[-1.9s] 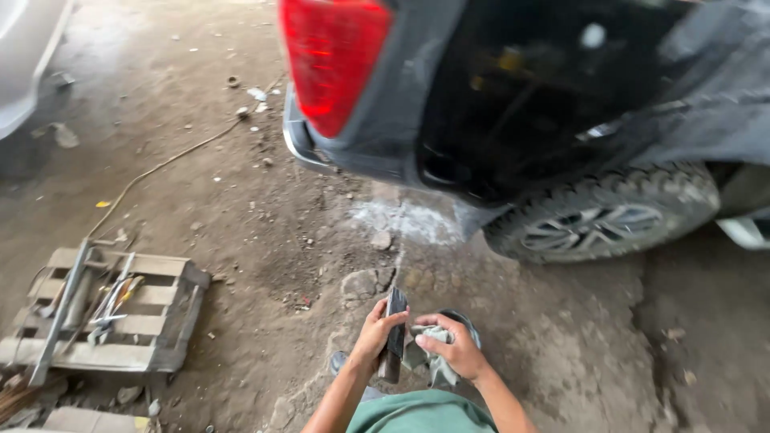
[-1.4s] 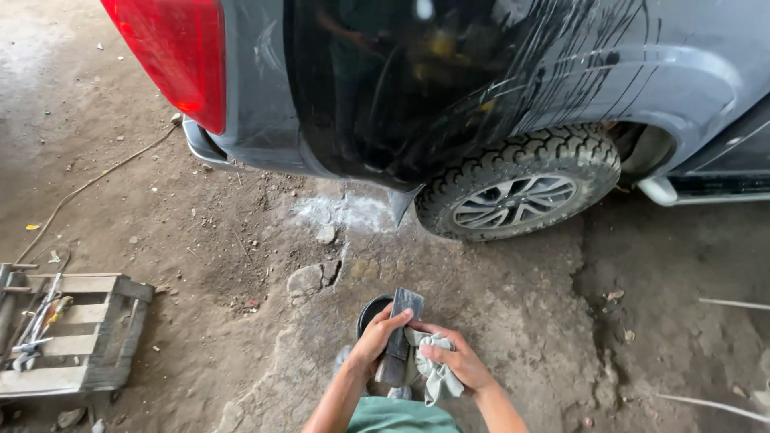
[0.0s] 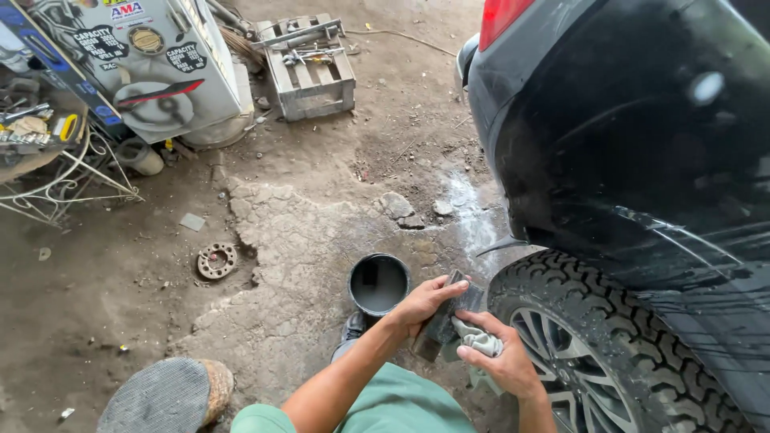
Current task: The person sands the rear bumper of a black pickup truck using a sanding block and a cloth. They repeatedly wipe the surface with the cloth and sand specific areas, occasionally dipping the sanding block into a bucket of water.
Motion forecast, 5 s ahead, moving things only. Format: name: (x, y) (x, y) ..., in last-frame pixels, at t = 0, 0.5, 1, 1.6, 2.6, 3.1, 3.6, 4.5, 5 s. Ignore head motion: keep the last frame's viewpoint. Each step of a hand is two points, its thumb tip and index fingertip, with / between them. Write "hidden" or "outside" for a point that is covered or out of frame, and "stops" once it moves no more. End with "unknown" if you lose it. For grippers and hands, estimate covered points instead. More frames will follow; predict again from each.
sanding block with grey sandpaper: (448, 315) (438, 300) (451, 303) (472, 274) (460, 280) (460, 286) (467, 266) (547, 280) outside
light grey cloth: (480, 346) (488, 334) (461, 341) (467, 324) (459, 331) (456, 333) (460, 325) (492, 314) (579, 305)
left hand: (463, 283)/(472, 286) (448, 269)/(460, 279) (465, 273)/(474, 279) (462, 261)/(461, 244) (442, 265)/(445, 260) (442, 270)/(445, 264) (438, 269)/(440, 259) (500, 312)/(507, 294) (562, 286)/(592, 298)
right hand: (461, 352)/(457, 316) (485, 324)/(485, 297) (461, 304)/(456, 301) (467, 280)/(463, 271) (459, 288)/(454, 286) (452, 290)/(451, 286) (467, 280)/(463, 275) (548, 294)/(547, 294) outside

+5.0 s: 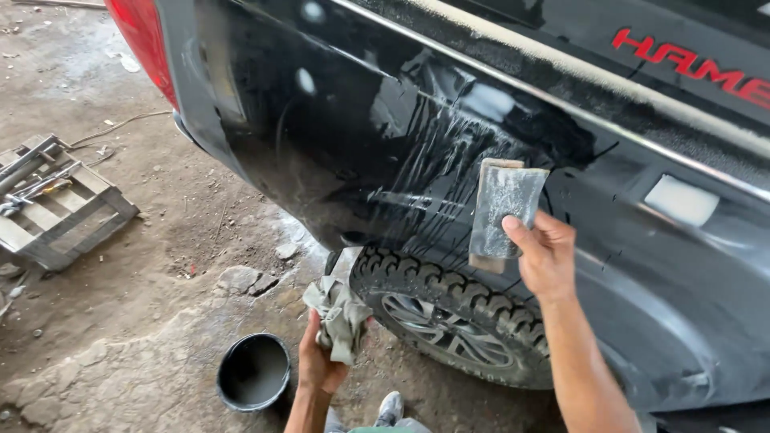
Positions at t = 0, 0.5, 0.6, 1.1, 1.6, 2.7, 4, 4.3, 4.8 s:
sanding block with grey sandpaper: (504, 213) (527, 137) (524, 139) (500, 114) (493, 111) (471, 98) (494, 135) (490, 130) (462, 101)
light grey cloth: (337, 313) (340, 186) (340, 152) (553, 25) (548, 43) outside outside stops
left hand: (310, 309)/(346, 297) (351, 175)/(348, 168) (363, 146)/(355, 124) (552, 37)/outside (526, 13)/outside outside outside stops
right hand: (513, 221)/(510, 205) (535, 165)/(531, 132) (528, 168)/(527, 133) (513, 136)/(505, 117) (502, 133)/(500, 108) (487, 136)/(481, 108) (500, 153)/(493, 122) (495, 152)/(489, 121) (480, 137)/(472, 104)

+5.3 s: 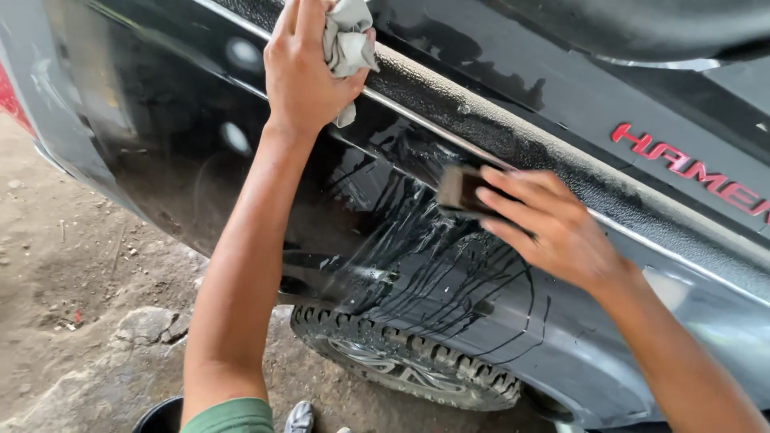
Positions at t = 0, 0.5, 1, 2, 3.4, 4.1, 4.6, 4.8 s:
sanding block with grey sandpaper: (472, 192) (472, 173) (494, 198) hidden (478, 144) (487, 156) (477, 173) (464, 144)
light grey cloth: (348, 42) (348, 36) (352, 35) (377, 30) (380, 28) (384, 34) (379, 36) (376, 32)
left hand: (371, 36)/(337, 3) (367, 32)/outside (372, 36)/(334, 11) (397, 48)/outside (398, 47)/outside (401, 45)/outside (397, 53)/outside (395, 51)/outside
right hand: (493, 240)/(491, 203) (484, 219)/(484, 184) (502, 240)/(503, 204) unknown

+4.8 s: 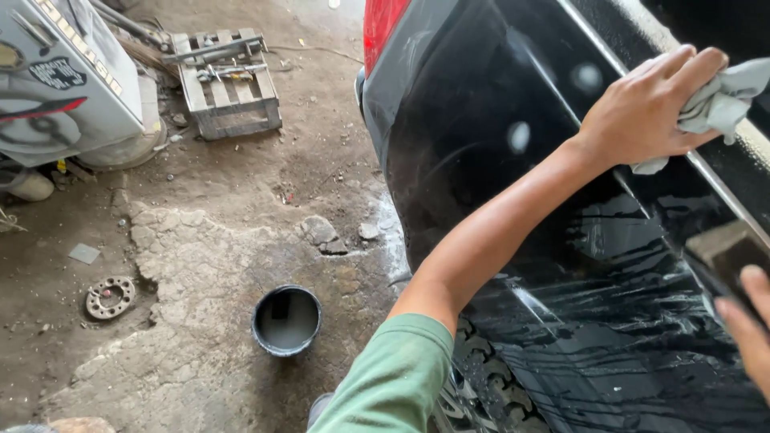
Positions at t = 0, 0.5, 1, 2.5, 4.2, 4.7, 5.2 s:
sanding block with grey sandpaper: (731, 261) (735, 265) (706, 306) outside outside hidden hidden
light grey cloth: (722, 102) (709, 101) (697, 91) (614, 45) outside outside outside
left hand: (729, 128)/(726, 62) (696, 129)/(715, 52) (714, 101)/(703, 62) (650, 54)/(606, 23) outside outside outside
right hand: (722, 332)/(733, 307) (724, 318)/(740, 282) (700, 347)/(722, 313) outside outside unknown

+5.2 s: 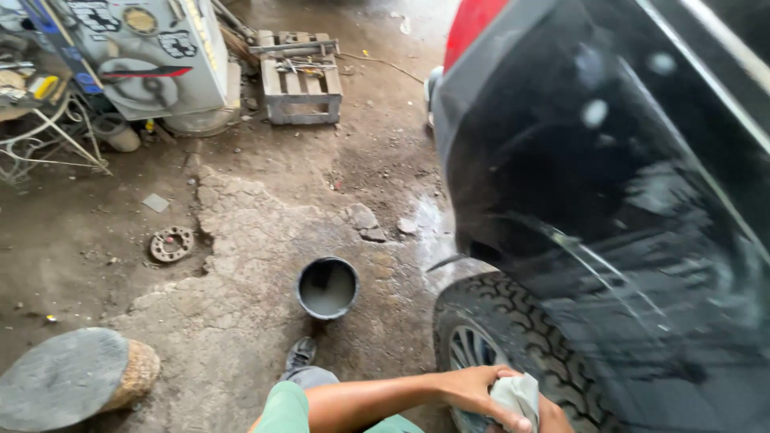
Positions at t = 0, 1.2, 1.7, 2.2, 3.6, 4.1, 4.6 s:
sanding block with grey sandpaper: hidden (295, 268) (294, 274) (357, 298) (294, 318) (315, 329) (316, 314)
light grey cloth: (515, 399) (280, 291) (273, 290) (338, 311) (269, 328) (292, 340) (313, 329)
left hand: (516, 430)/(519, 411) (290, 272)/(304, 274) (280, 269)/(283, 272) (345, 294)/(344, 298) (272, 307)/(279, 311) (295, 319)/(301, 325) (319, 321)/(314, 325)
right hand: (487, 415)/(492, 377) (286, 285)/(299, 245) (275, 203)/(292, 115) (358, 240)/(382, 189) (294, 308)/(296, 302) (304, 332)/(312, 323) (331, 299)/(334, 300)

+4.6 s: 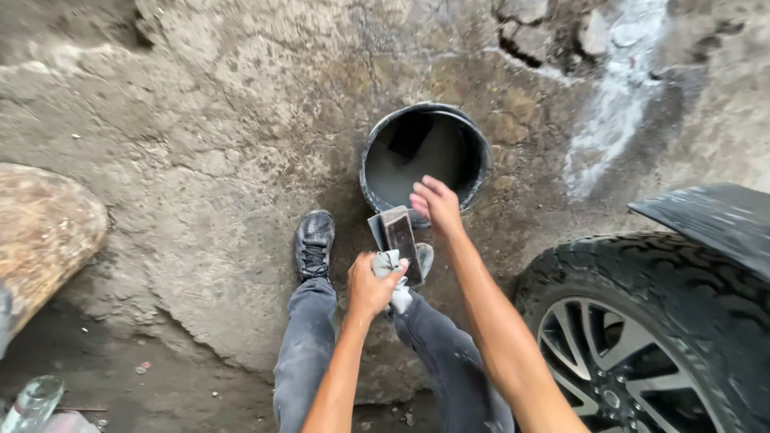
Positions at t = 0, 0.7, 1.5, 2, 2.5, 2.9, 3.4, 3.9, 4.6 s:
sanding block with grey sandpaper: (398, 242) (393, 190) hidden hidden hidden hidden hidden hidden hidden
light grey cloth: (391, 275) (398, 219) outside outside hidden hidden hidden hidden hidden
yellow-edged sandpaper sheet: hidden (454, 187) outside hidden hidden hidden hidden hidden hidden
left hand: (405, 267)/(389, 261) (404, 210)/(395, 203) outside/(696, 402) outside unknown
right hand: (418, 187)/(420, 181) (461, 191)/(465, 186) outside unknown

